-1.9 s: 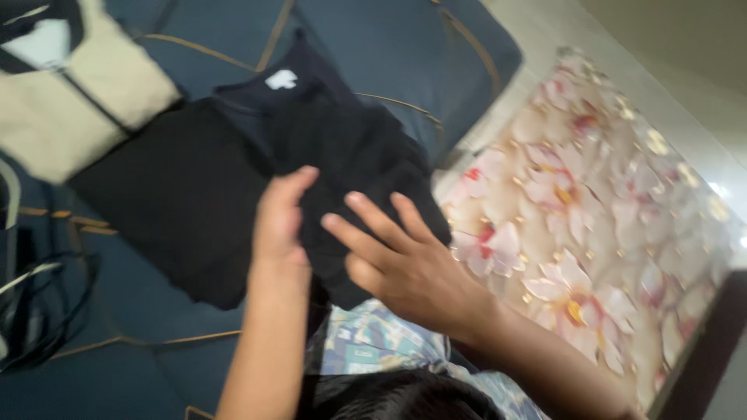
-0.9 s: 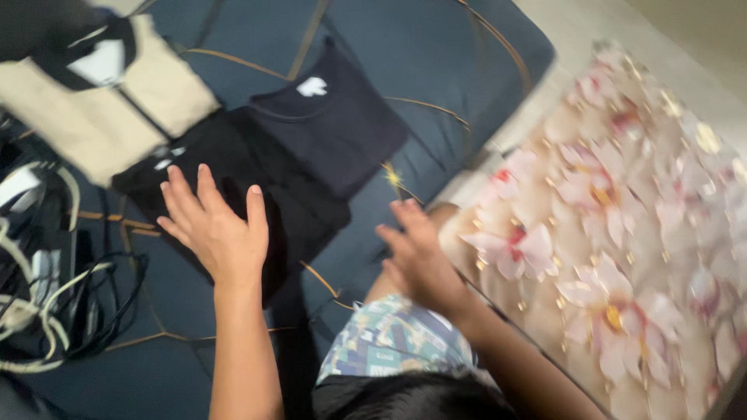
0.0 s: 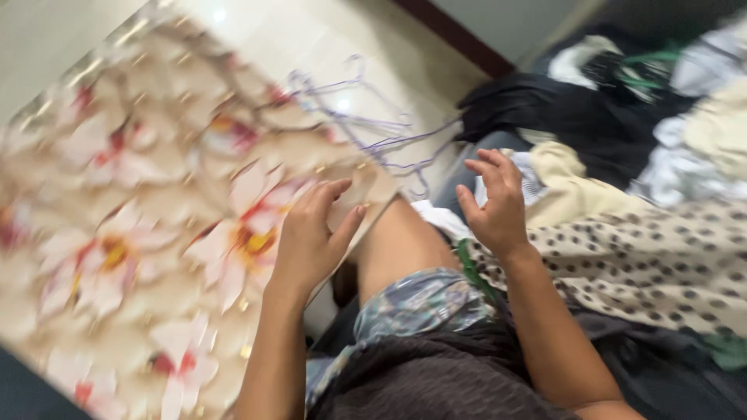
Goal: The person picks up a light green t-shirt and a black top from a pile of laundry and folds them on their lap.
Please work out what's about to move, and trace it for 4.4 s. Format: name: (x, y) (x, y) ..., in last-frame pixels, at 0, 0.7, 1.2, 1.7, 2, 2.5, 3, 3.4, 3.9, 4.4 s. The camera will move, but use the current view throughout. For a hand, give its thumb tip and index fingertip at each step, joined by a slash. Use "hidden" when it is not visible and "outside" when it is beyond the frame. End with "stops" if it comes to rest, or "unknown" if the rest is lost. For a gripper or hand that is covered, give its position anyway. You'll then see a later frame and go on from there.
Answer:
cream polka-dot garment: (636, 262) (636, 262) outside (729, 294) (662, 258) (511, 246) (491, 163) stops
green plastic hanger: hidden outside outside outside outside (529, 227) (505, 246) (486, 191) stops
white garment: (677, 169) (677, 169) (677, 169) outside outside outside stops
left hand: (360, 209)/(348, 184) (578, 196)/(576, 162) (590, 201)/(589, 168) (587, 210)/(586, 167) (581, 193)/(572, 137) (539, 243)/(533, 197) (487, 262)/(481, 229) (502, 267)/(500, 228) (548, 252)/(547, 208) (512, 172)/(500, 146)
right hand: (461, 189)/(470, 163) (713, 197)/outside outside (596, 194)/(634, 160) (536, 237)/(546, 207) (533, 231)/(550, 214) (569, 212)/(592, 200) (572, 211)/(595, 196) (705, 238)/(732, 231) (493, 209)/(490, 193)

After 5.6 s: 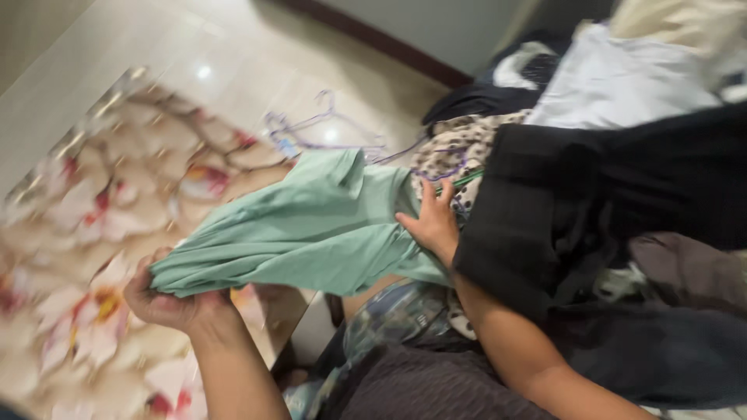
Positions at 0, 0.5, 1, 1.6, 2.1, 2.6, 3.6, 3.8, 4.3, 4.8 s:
light green t-shirt: (315, 231) (287, 247) (255, 263) (252, 263) (257, 268) (216, 277) (237, 249) (205, 265) (232, 276) (231, 277)
purple wire hanger: (449, 163) (380, 152) (332, 176) (345, 175) (313, 170) (211, 268) (128, 295) (161, 284) (187, 280) (182, 285)
large black garment with wide band: (572, 204) (519, 207) stops
left hand: (139, 271)/(158, 285) (179, 287)/(83, 300) (262, 225)/(245, 223) (209, 233)/(195, 234) (232, 263)/(221, 264) (217, 269)/(215, 294) (134, 294)/(165, 313) (159, 284)/(184, 302) (188, 282)/(186, 308) (188, 285)/(186, 301)
right hand: (400, 216)/(425, 180) (369, 170)/(386, 150) (324, 172)/(330, 180) (342, 167)/(354, 172) (302, 170)/(317, 145) (281, 198)/(277, 167) (360, 191)/(368, 169) (339, 192)/(328, 141) (327, 165)/(318, 157) (350, 187)/(340, 179)

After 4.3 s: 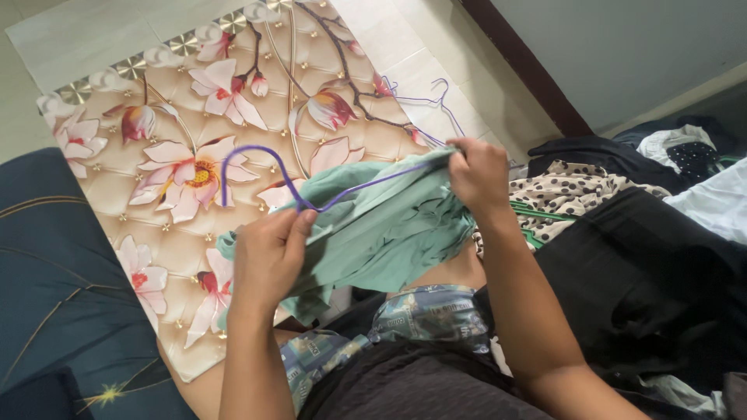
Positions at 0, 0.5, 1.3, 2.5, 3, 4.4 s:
light green t-shirt: (368, 231) (372, 235) (365, 233) (361, 229) (304, 218) (303, 219)
purple wire hanger: (309, 210) (300, 211) (264, 203) (528, 127) (464, 134) (464, 134)
left hand: (309, 212)/(295, 233) (304, 213)/(294, 225) (267, 202)/(278, 223) (379, 222)/(368, 204) (188, 189)/(161, 182) (239, 211)/(259, 204)
right hand: (459, 152)/(450, 139) (469, 182)/(463, 170) (458, 195)/(450, 180) (535, 115)/(532, 110) (442, 204)/(464, 172) (362, 206)/(381, 172)

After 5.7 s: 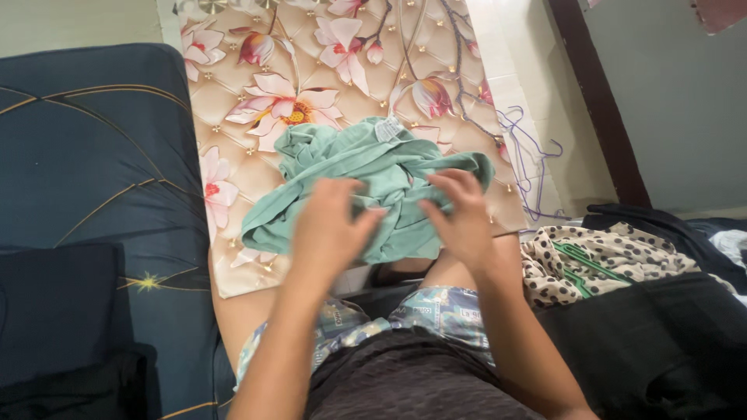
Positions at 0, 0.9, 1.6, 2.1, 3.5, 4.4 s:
light green t-shirt: (368, 189) (335, 193) (393, 209) (399, 187) (380, 212) (380, 197)
left hand: (378, 216)/(358, 192) (186, 174)/(190, 177) (386, 232)/(377, 210) (301, 188)/(295, 177) (337, 226)/(324, 211) (419, 255)/(409, 231)
right hand: (425, 205)/(432, 180) (467, 175)/(476, 167) (409, 237)/(420, 216) (541, 174)/(528, 175) (439, 231)/(453, 198) (436, 206)/(427, 198)

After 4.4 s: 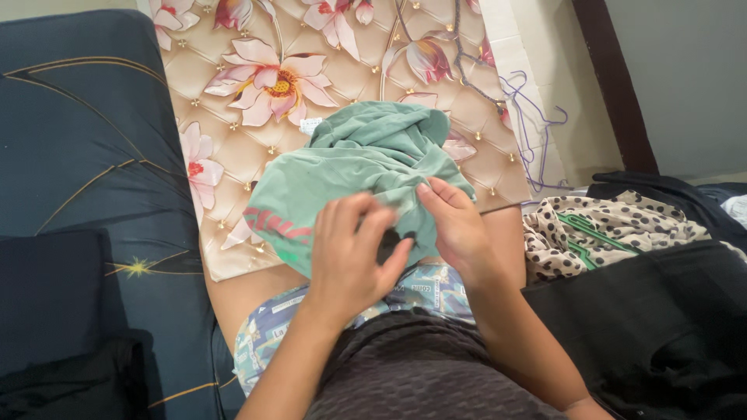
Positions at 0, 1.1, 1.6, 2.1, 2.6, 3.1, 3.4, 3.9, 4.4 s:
light green t-shirt: (362, 181) (370, 189) (379, 200) (377, 199) (388, 197) (388, 210) (392, 211) (389, 222) (398, 221)
left hand: (405, 242)/(390, 218) (374, 205)/(396, 198) (331, 222)/(318, 191) (413, 306)/(408, 287) (377, 217)/(363, 213) (321, 202)/(324, 189) (306, 190)/(317, 183) (386, 214)/(370, 200) (368, 210)/(364, 200)
right hand: (424, 186)/(414, 178) (392, 231)/(387, 215) (501, 206)/(500, 191) (442, 197)/(441, 177) (420, 227)/(425, 214) (451, 260)/(441, 213) (375, 212)/(382, 182) (406, 183)/(389, 186) (439, 165)/(429, 159)

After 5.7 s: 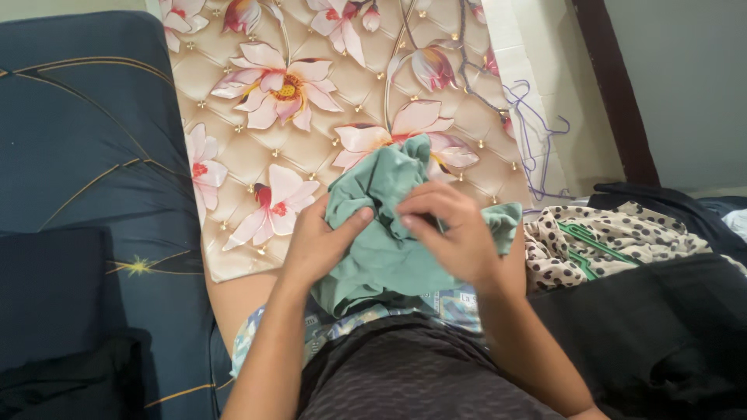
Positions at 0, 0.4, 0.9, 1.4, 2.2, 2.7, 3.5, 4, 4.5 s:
light green t-shirt: (391, 231) (390, 228) (391, 223) (391, 224) (392, 224) (299, 100) (333, 138) (322, 150) (321, 146)
left hand: (369, 212)/(365, 197) (340, 207)/(359, 207) (326, 199)/(333, 203) (343, 196)/(340, 184) (354, 264)/(322, 237) (62, 57)/(83, 25) (189, 230)/(194, 250) (212, 249)/(218, 250) (157, 242)/(139, 244)
right hand: (411, 221)/(405, 211) (400, 255)/(392, 229) (518, 175)/(511, 168) (409, 249)/(401, 222) (383, 178)/(386, 151) (535, 45)/(514, 25) (499, 156)/(503, 150) (509, 137)/(514, 120) (553, 166)/(558, 144)

